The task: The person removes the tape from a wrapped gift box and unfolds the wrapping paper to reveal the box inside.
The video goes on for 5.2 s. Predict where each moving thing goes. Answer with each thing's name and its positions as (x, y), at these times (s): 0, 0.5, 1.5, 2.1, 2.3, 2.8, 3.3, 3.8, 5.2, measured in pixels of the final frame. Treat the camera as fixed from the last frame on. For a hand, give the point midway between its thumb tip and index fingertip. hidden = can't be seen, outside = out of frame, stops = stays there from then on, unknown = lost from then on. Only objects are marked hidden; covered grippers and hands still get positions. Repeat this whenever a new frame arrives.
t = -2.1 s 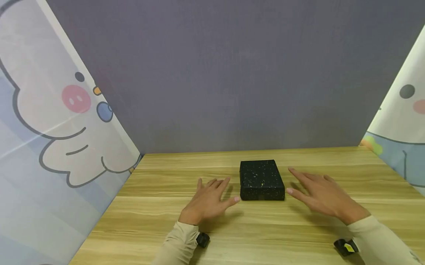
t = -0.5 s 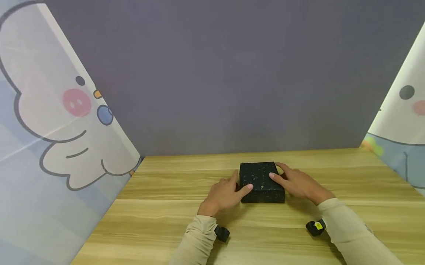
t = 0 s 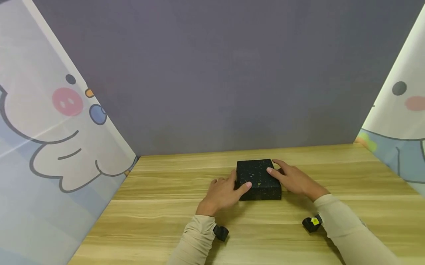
left hand: (243, 178) (242, 178) (244, 177) (244, 177) (244, 176) (238, 172) stops
right hand: (273, 166) (275, 169) (276, 166) (277, 165) (277, 165) (277, 163) (280, 160) (280, 160) (281, 163)

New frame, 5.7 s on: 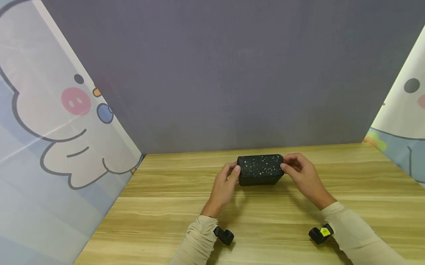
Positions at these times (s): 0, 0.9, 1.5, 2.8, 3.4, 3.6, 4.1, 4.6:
gift box wrapped in black speckled paper: (260, 169) (260, 172) (262, 173) (264, 179) (266, 185) stops
left hand: (240, 167) (246, 171) (249, 174) (253, 187) (250, 192) (249, 194) (251, 194) (257, 189)
right hand: (285, 164) (287, 162) (285, 164) (280, 169) (282, 176) (283, 178) stops

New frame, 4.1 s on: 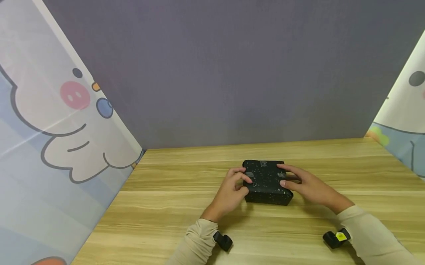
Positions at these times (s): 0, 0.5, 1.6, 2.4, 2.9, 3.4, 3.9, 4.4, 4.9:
right hand: (282, 175) (282, 175) (281, 179) (283, 178) (283, 178) (285, 177) (291, 174) stops

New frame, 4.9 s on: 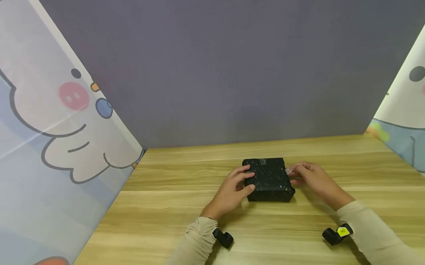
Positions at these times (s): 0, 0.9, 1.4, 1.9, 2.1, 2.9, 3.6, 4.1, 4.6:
right hand: (294, 171) (301, 172) (308, 174) (313, 172) (309, 169) (280, 172) (279, 170) (282, 166) (281, 172)

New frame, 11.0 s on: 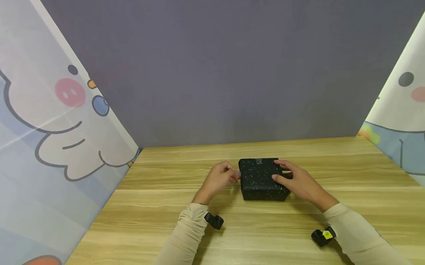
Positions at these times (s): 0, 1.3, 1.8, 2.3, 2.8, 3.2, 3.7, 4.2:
left hand: (235, 175) (218, 189) (237, 170) (248, 181) (251, 186) (252, 187) (249, 181) (249, 181)

